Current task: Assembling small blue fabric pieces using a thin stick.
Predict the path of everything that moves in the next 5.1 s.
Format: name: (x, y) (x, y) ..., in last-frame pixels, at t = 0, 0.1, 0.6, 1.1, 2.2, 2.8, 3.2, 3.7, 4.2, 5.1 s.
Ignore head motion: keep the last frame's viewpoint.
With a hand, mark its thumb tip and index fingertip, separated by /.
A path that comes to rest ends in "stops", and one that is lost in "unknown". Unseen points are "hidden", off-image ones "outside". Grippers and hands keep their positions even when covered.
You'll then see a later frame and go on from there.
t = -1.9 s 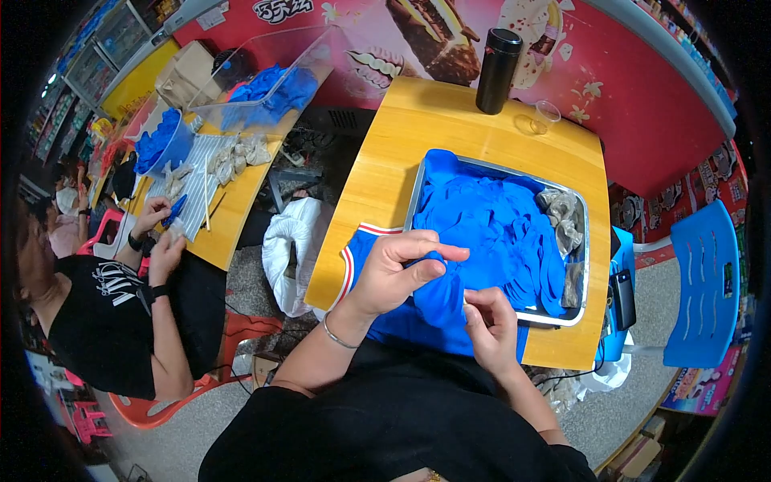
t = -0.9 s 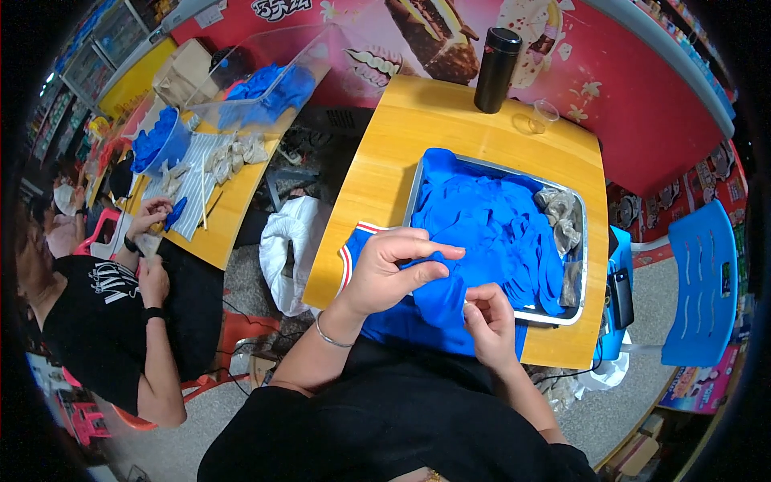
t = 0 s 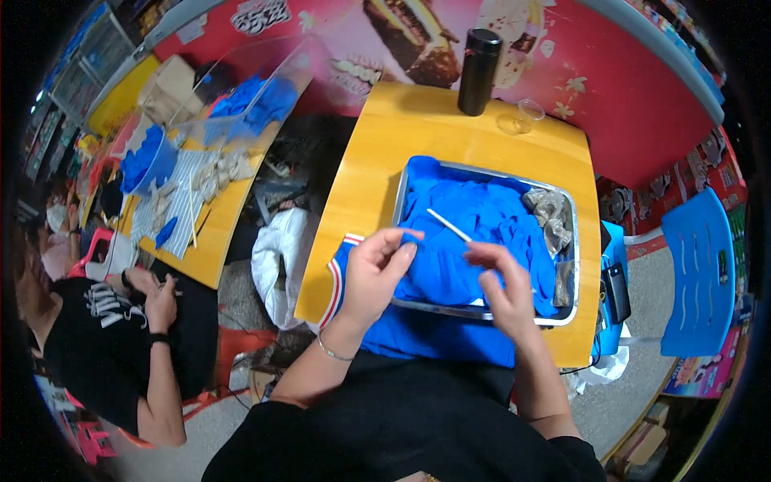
small blue fabric pouch: (436, 263) (435, 266) (445, 315) (424, 290) (441, 305) (450, 303) (442, 308) (441, 297) (369, 296) (465, 279)
small clear bag of grey-beige filler: (563, 284) (563, 284) (563, 284) (563, 284) (578, 236) (477, 289) (472, 287) (474, 296) (433, 336) (493, 288)
left hand: (414, 246)/(421, 233) (423, 251)/(431, 239) (451, 296)/(464, 297) (431, 284)/(442, 257) (444, 284)/(444, 287) (474, 297)/(471, 277) (462, 284)/(462, 275) (438, 271)/(455, 269) (376, 285)/(375, 270) (469, 264)/(457, 254)
right hand: (473, 273)/(474, 247) (456, 283)/(460, 253) (468, 321)/(465, 312) (582, 300)/(575, 318) (600, 233)/(594, 227) (483, 321)/(485, 275) (492, 304)/(485, 275) (486, 289)/(485, 278) (445, 337)/(441, 334) (472, 290)/(476, 290)

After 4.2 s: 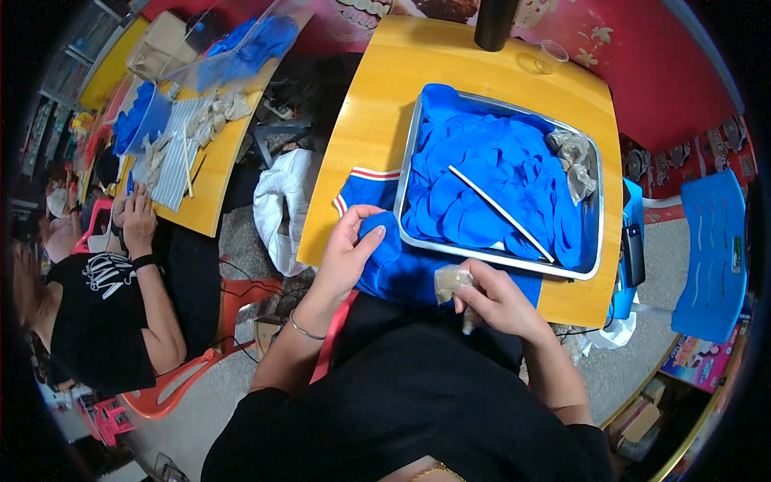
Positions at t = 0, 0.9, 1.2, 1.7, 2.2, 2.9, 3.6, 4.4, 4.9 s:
small blue fabric pouch: (381, 237) (489, 222) (489, 213) (496, 219) (503, 218) (496, 215) (502, 215) (494, 207) (475, 206)
small clear bag of grey-beige filler: (453, 284) (511, 234) (508, 234) (505, 236) (488, 254) (501, 245) (502, 250) (491, 243) (489, 238)
left hand: (389, 225)/(388, 208) (494, 205)/(481, 192) (495, 242)/(487, 220) (487, 231)/(485, 225) (485, 226)/(492, 218) (489, 234)/(493, 228) (493, 244)/(492, 222) (487, 225)/(487, 221) (480, 234)/(478, 227)
right hand: (464, 286)/(459, 283) (497, 235)/(499, 236) (501, 232)/(504, 238) (499, 235)/(500, 242) (492, 250)/(496, 256) (501, 238)/(507, 239) (505, 231)/(504, 240) (497, 230)/(497, 224) (493, 226)/(494, 220)

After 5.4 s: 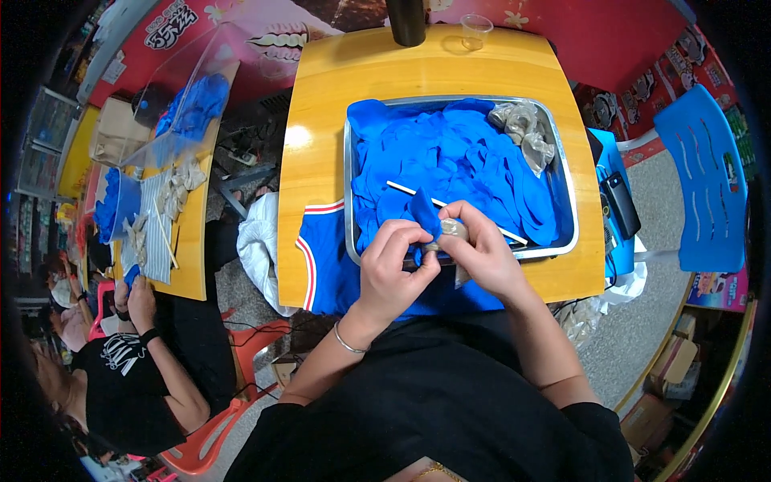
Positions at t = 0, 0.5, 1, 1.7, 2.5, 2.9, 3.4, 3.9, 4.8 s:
left hand: (433, 251)/(427, 235) (423, 242)/(418, 227) (417, 244)/(412, 230) (422, 254)/(417, 236) (420, 241)/(415, 229) (417, 239)/(415, 233) (421, 236)/(416, 232) (425, 235)/(418, 229) (427, 232)/(425, 226)
right hand: (442, 240)/(443, 223) (434, 247)/(442, 218) (427, 260)/(439, 226) (441, 243)/(448, 227) (435, 249)/(442, 221) (436, 237)/(449, 219) (434, 238)/(437, 214) (439, 233)/(442, 216) (439, 228)/(440, 212)

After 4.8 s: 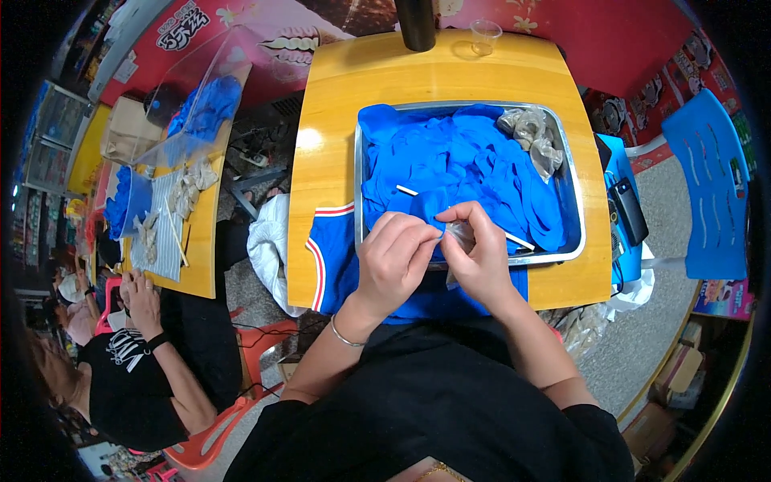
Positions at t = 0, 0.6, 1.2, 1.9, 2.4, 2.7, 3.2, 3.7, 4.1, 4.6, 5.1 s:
small blue fabric pouch: (431, 211) (425, 222) (427, 225) (418, 230) (421, 224) (428, 232) (426, 244) (407, 261) (403, 262) (404, 261) (409, 264)
small clear bag of grey-beige filler: (459, 240) (454, 236) (452, 238) (440, 228) (464, 243) (458, 254) (469, 275) (459, 266) (451, 273) (456, 258) (457, 252)
left hand: (435, 236)/(433, 230) (426, 230)/(423, 217) (421, 226)/(420, 217) (425, 228)/(418, 226) (432, 249)/(427, 235) (434, 261)/(441, 250) (428, 260)/(420, 254) (419, 247)/(407, 243) (414, 244)/(406, 242) (412, 242)/(405, 242) (426, 258)/(422, 250)
right hand: (447, 232)/(449, 216) (442, 229)/(442, 212) (438, 221)/(438, 206) (437, 222)/(449, 214) (451, 231)/(454, 215) (451, 233)/(456, 209) (467, 264)/(451, 219) (454, 295)/(445, 236) (472, 281)/(437, 243) (462, 269)/(449, 228) (454, 260)/(449, 245)

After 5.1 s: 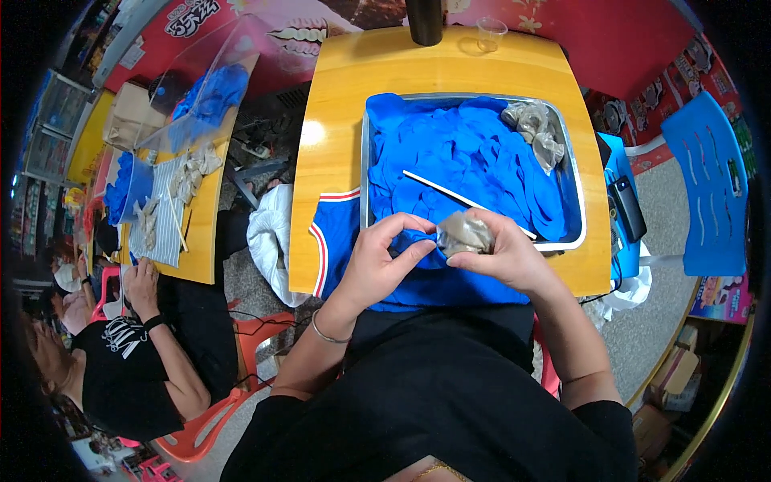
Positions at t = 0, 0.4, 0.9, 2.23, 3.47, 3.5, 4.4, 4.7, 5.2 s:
small blue fabric pouch: (416, 247) (425, 242) (425, 269) (403, 280) (391, 280) (391, 280) (392, 280) (392, 281) (409, 295)
small clear bag of grey-beige filler: (464, 235) (451, 260) (448, 275) (420, 281) (411, 278) stops
left hand: (433, 241)/(428, 233) (439, 237)/(444, 228) (425, 270)/(431, 261) (406, 281)/(405, 274) (397, 277)/(394, 271) (397, 277)/(394, 271) (395, 278)/(392, 272) (394, 279)/(391, 272) (401, 291)/(403, 280)
right hand: (461, 242)/(455, 228) (471, 254)/(454, 245) (459, 276)/(457, 266) (433, 284)/(427, 276) (419, 281)/(414, 265) (418, 279)/(413, 264) (413, 280)/(419, 275) (410, 275)/(414, 267) (428, 293)/(428, 273)

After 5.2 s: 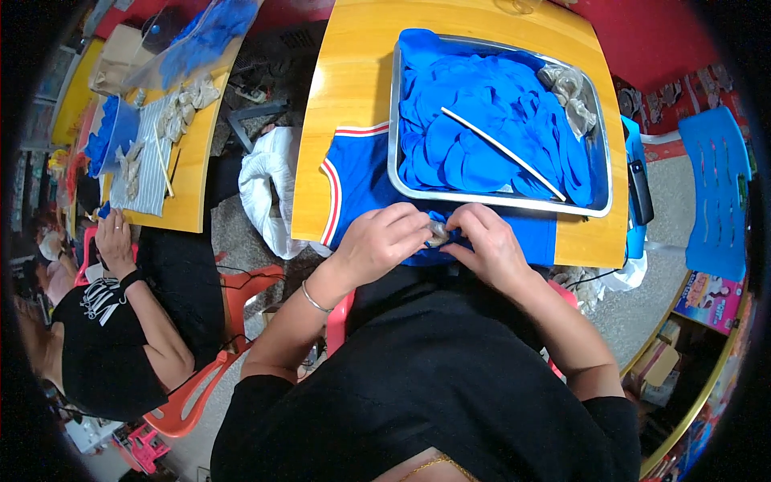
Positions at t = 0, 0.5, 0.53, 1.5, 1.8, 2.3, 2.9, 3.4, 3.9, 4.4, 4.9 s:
small blue fabric pouch: (434, 246) (438, 245) (438, 245) (438, 242) (437, 241) (431, 234) (438, 235) (432, 249) (454, 255) (496, 206) (660, 279)
small clear bag of grey-beige filler: (436, 233) (431, 236) (431, 236) (425, 236) (423, 235) hidden hidden hidden (457, 238) (491, 190) hidden
left hand: (424, 241)/(428, 229) (424, 243)/(426, 235) (425, 245)/(427, 235) (418, 239)/(422, 234) (413, 241)/(418, 237) (412, 244)/(418, 236) (426, 251)/(429, 241) (431, 259)/(435, 239) (454, 263)/(448, 248) (482, 233)/(477, 193) (405, 124)/(494, 118)
right hand: (453, 245)/(457, 223) (456, 239)/(462, 229) (456, 240)/(462, 230) (455, 240)/(462, 233) (454, 237)/(463, 230) (456, 238)/(449, 233) (450, 252)/(455, 238) (455, 262)/(462, 243) (468, 269)/(475, 243) (493, 209)/(500, 183) (579, 190)/(574, 173)

